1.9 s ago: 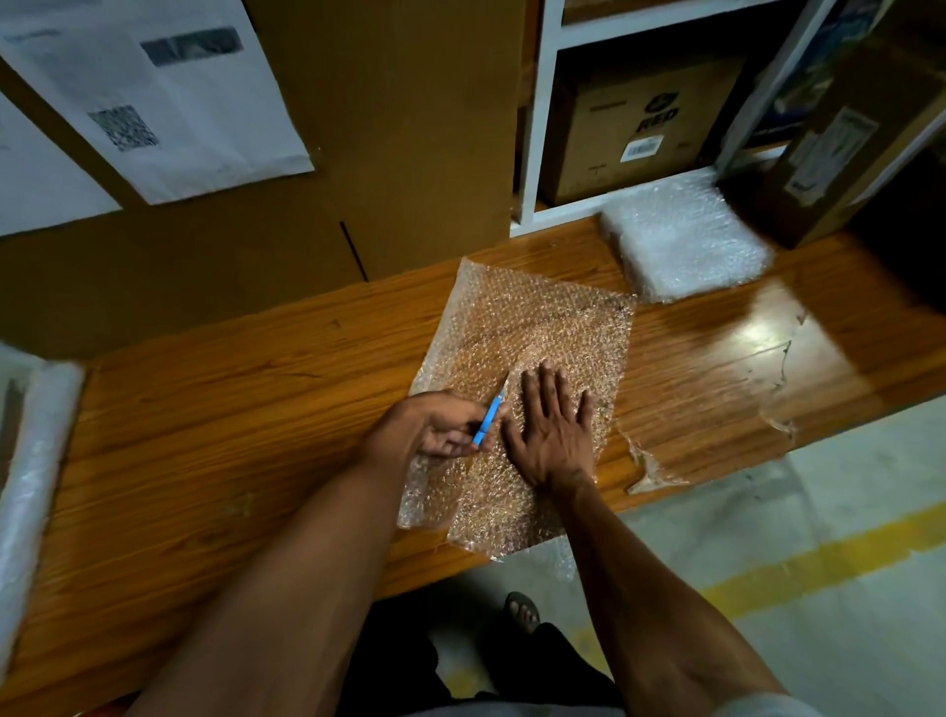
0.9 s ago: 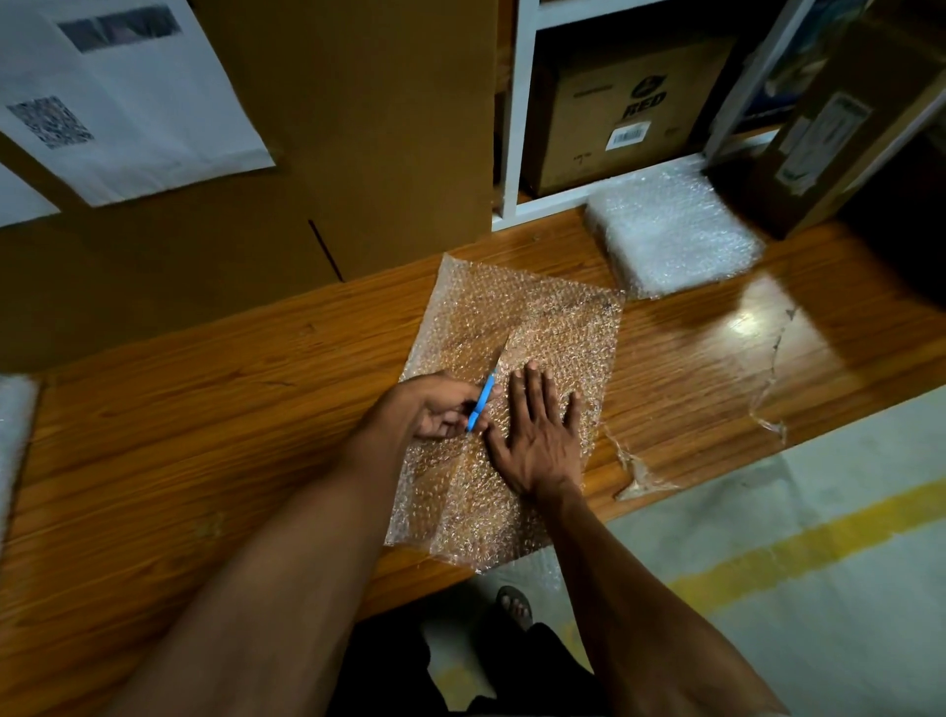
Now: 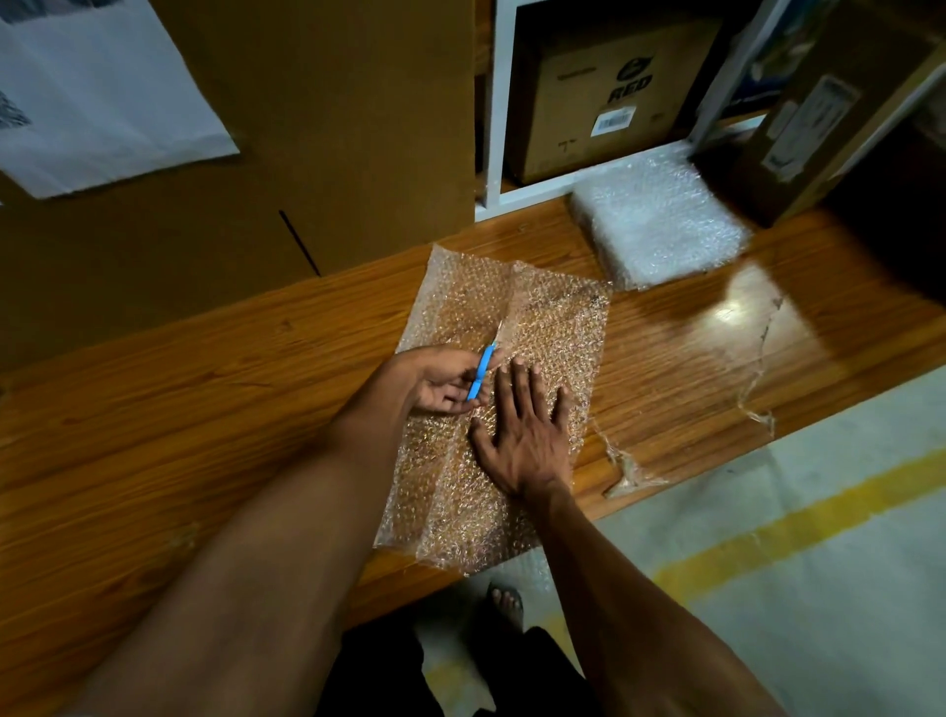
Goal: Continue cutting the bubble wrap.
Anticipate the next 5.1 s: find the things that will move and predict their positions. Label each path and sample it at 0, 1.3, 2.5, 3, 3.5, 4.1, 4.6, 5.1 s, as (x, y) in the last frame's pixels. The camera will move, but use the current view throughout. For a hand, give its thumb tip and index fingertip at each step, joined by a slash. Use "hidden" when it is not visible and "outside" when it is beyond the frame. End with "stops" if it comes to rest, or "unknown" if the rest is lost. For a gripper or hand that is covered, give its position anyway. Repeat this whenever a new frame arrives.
blue-handled scissors: (486, 359) (494, 331) (506, 297) (504, 276) (454, 311) (448, 332) (440, 354) (440, 354)
cut bubble wrap piece: (517, 414) (517, 414) (517, 414) (517, 414) (517, 414) (520, 418) (537, 412) (543, 412)
left hand: (505, 356)/(495, 378) (500, 345)/(502, 350) (517, 292)/(504, 317) (516, 291)/(507, 298) (451, 332)/(435, 328) (447, 369)/(463, 361) (504, 413)/(508, 395) (516, 417)/(515, 403)
right hand: (475, 417)/(510, 368) (475, 414)/(510, 365) (474, 414)/(510, 366) (474, 414)/(509, 366) (474, 415)/(510, 367) (489, 411)/(518, 369) (563, 413)/(568, 388) (578, 426)/(577, 406)

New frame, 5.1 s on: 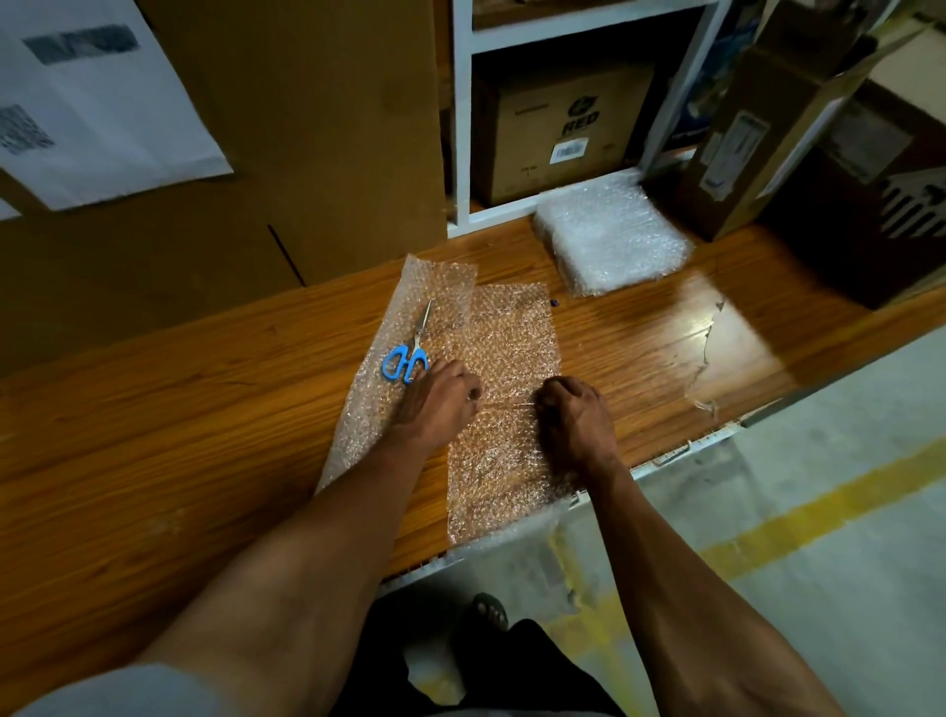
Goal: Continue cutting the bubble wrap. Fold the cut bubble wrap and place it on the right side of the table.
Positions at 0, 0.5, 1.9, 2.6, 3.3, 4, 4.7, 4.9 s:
cut bubble wrap piece: (507, 402) (511, 406) (512, 331) (479, 281) (440, 270) (565, 220) (644, 146) (663, 147)
left hand: (481, 405)/(480, 394) (486, 413)/(481, 408) (466, 281)/(455, 273) (434, 215)/(430, 196) (424, 224)/(432, 193) (529, 146)/(527, 150) (599, 111)/(600, 107) (608, 119)/(605, 110)
right hand: (540, 415)/(538, 396) (547, 428)/(545, 394) (586, 255)/(561, 270) (555, 187)/(535, 203) (490, 228)/(494, 234) (595, 146)/(594, 148) (674, 102)/(669, 103) (688, 93)/(684, 88)

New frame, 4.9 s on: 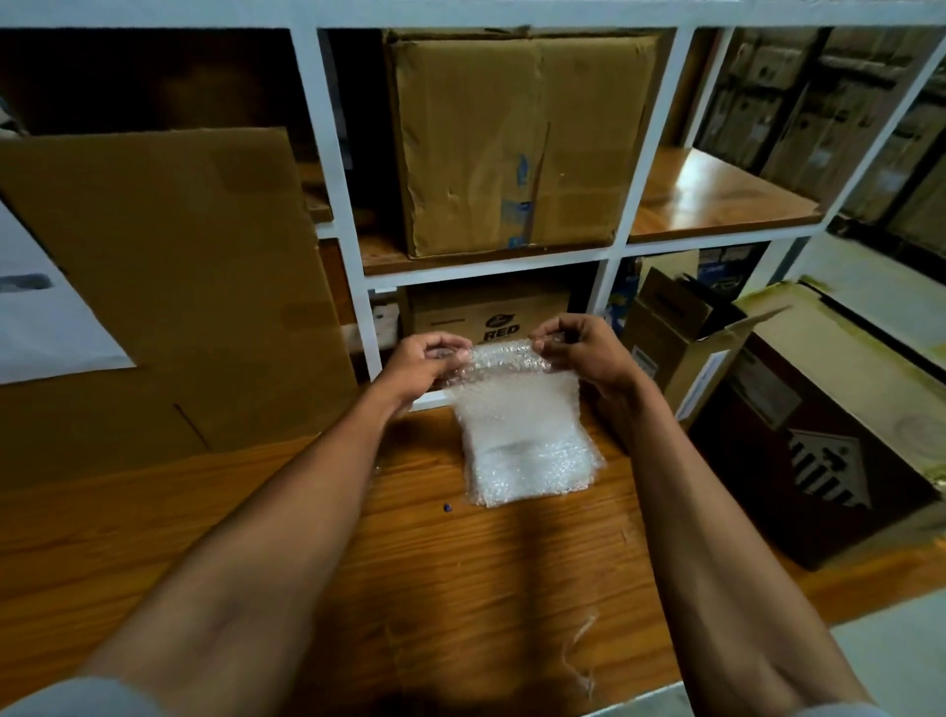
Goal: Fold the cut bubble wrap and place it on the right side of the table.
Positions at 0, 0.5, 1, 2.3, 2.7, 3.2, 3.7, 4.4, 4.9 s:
cut bubble wrap piece: (511, 393) (524, 430) (527, 439) (521, 448) (519, 436) (517, 441) stops
left hand: (467, 360)/(469, 350) (480, 379)/(483, 376) (484, 384)/(486, 378) (492, 396)/(492, 395) (487, 377)/(484, 375) (493, 379)/(483, 380) (505, 389)/(499, 373) (511, 420)/(471, 398) (545, 411)/(529, 388)
right hand: (538, 347)/(535, 342) (554, 367)/(551, 362) (553, 372)/(552, 367) (524, 397)/(535, 374) (521, 390)/(551, 354) (528, 387)/(523, 364) (513, 409)/(509, 388) (539, 405)/(542, 382) (539, 408)/(541, 385)

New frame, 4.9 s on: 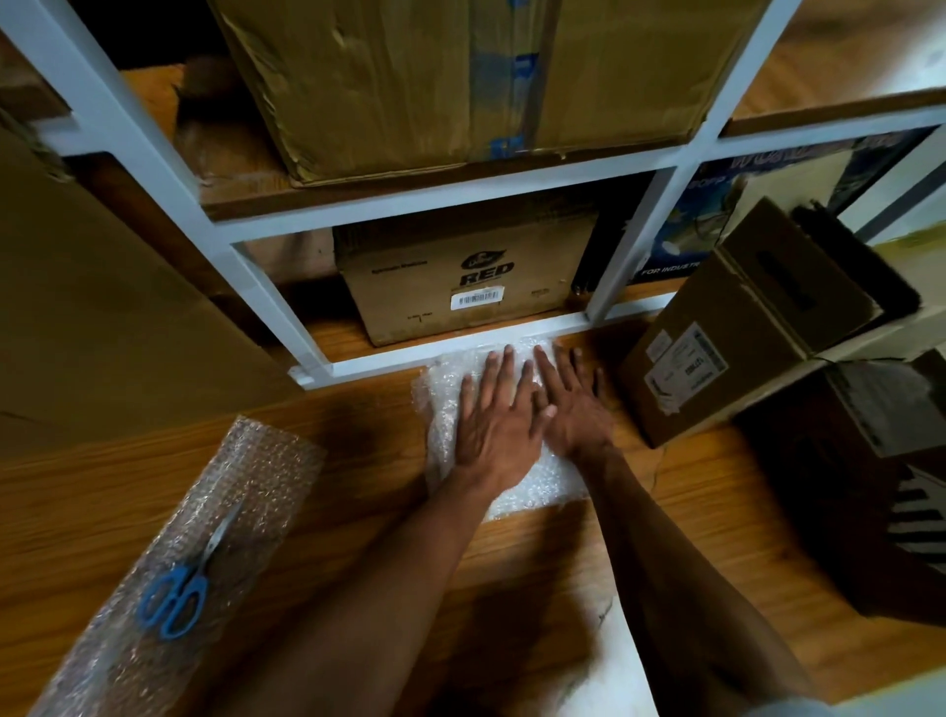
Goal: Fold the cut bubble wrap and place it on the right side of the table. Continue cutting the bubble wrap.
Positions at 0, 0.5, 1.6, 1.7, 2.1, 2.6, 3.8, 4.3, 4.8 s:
blue-handled scissors: (192, 577) (192, 577) (192, 577) (192, 577) (192, 577) (192, 577) (58, 589) outside outside
cut bubble wrap piece: (180, 569) (180, 569) (180, 569) (180, 569) (180, 569) (180, 569) (217, 588) (212, 588) (211, 601)
left hand: (545, 404)/(525, 361) (489, 403)/(453, 372) (446, 433)/(407, 402) (448, 437)/(408, 407) (432, 436)/(396, 403) (319, 519)/(324, 496) (47, 627)/(40, 604) outside (22, 671)/outside
right hand: (538, 383)/(543, 346) (542, 382)/(553, 348) (529, 419)/(557, 400) (529, 425)/(556, 409) (541, 419)/(565, 402) (396, 506)/(406, 497) (171, 658)/(207, 584) (171, 680)/(200, 602) outside/(213, 626)

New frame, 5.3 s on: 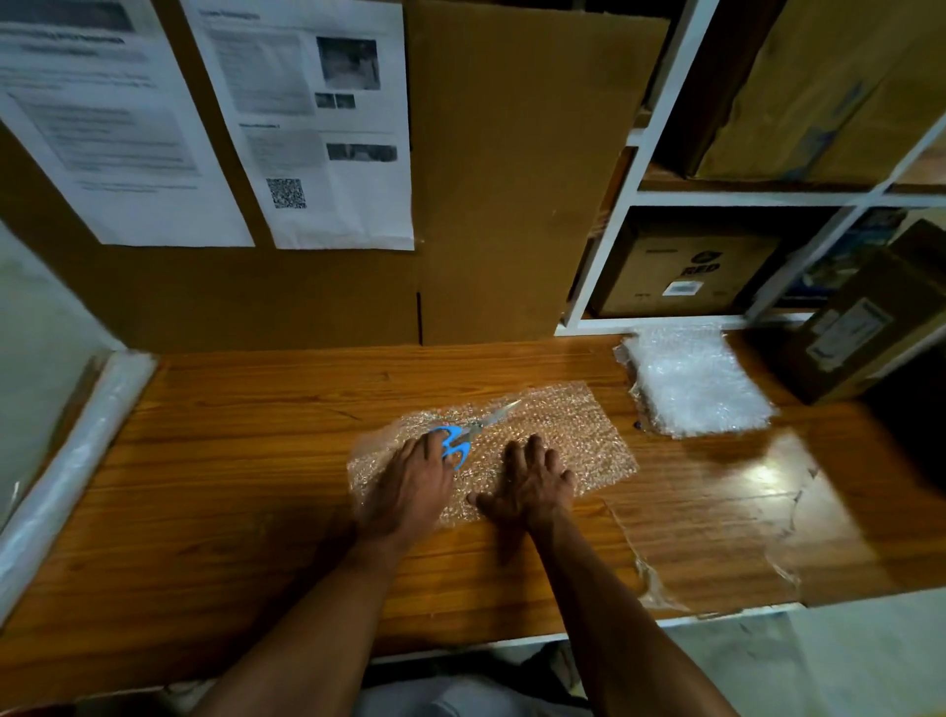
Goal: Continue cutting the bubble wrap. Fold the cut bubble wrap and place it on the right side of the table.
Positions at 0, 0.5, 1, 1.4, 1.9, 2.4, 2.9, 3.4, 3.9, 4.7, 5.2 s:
blue-handled scissors: (464, 435) (390, 417) (413, 420) (406, 412) (416, 416) stops
cut bubble wrap piece: (492, 452) (492, 458) (490, 465) (491, 477) (497, 477) (501, 473) (531, 421) (558, 364) (552, 346) (539, 369) (571, 371)
left hand: (449, 460)/(441, 437) (389, 438)/(374, 433) (402, 436)/(396, 418) (395, 427)/(391, 416) (466, 425)/(452, 432) (475, 431)/(473, 413) (496, 357)/(502, 353) (507, 320)/(509, 306) (508, 282)/(514, 288) (498, 294)/(504, 309) (553, 338)/(549, 326)
right hand: (466, 495)/(519, 437) (487, 504)/(515, 439) (485, 490)/(514, 431) (503, 495)/(497, 434) unknown

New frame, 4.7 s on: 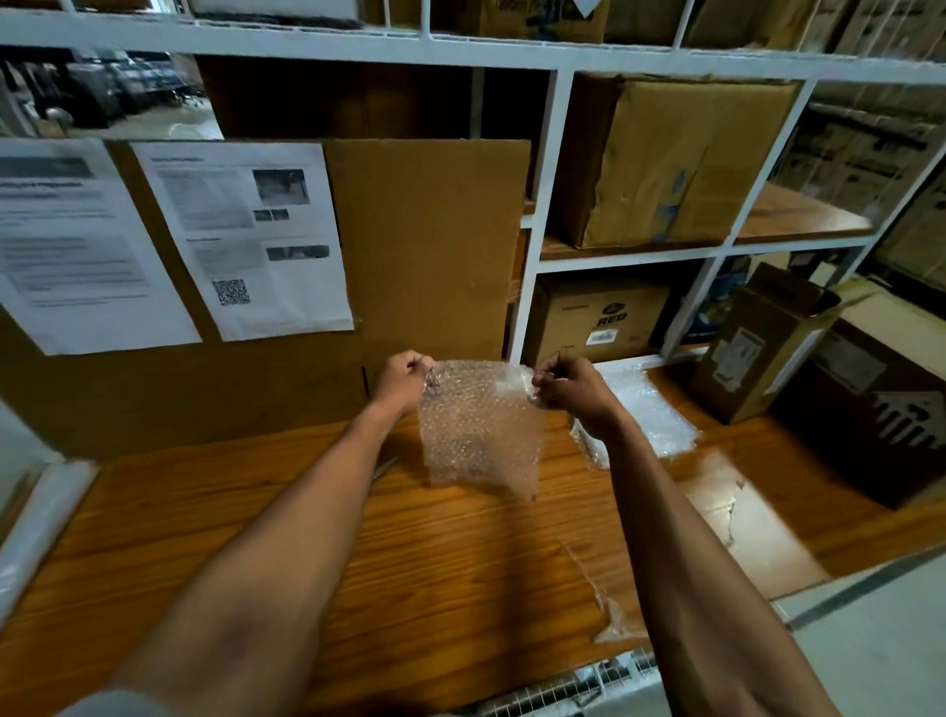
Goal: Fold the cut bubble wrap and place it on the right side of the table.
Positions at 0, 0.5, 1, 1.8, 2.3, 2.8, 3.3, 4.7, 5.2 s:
cut bubble wrap piece: (482, 423) (509, 419) (482, 404) (449, 392) (457, 414) (496, 433) (596, 413) (627, 412) (630, 403)
left hand: (429, 358)/(436, 370) (480, 389)/(477, 379) (484, 349)/(481, 358) (447, 327)/(445, 330) (480, 381)/(480, 384) (498, 393)/(500, 386) (553, 377)/(547, 374) (585, 367)/(576, 374) (608, 368)/(593, 353)
right hand: (540, 382)/(537, 380) (528, 368)/(524, 368) (521, 410)/(515, 394) (506, 439)/(511, 444) (480, 401)/(501, 369) (537, 372)/(533, 375) (630, 364)/(628, 368) (646, 361)/(645, 367) (647, 368)/(641, 357)

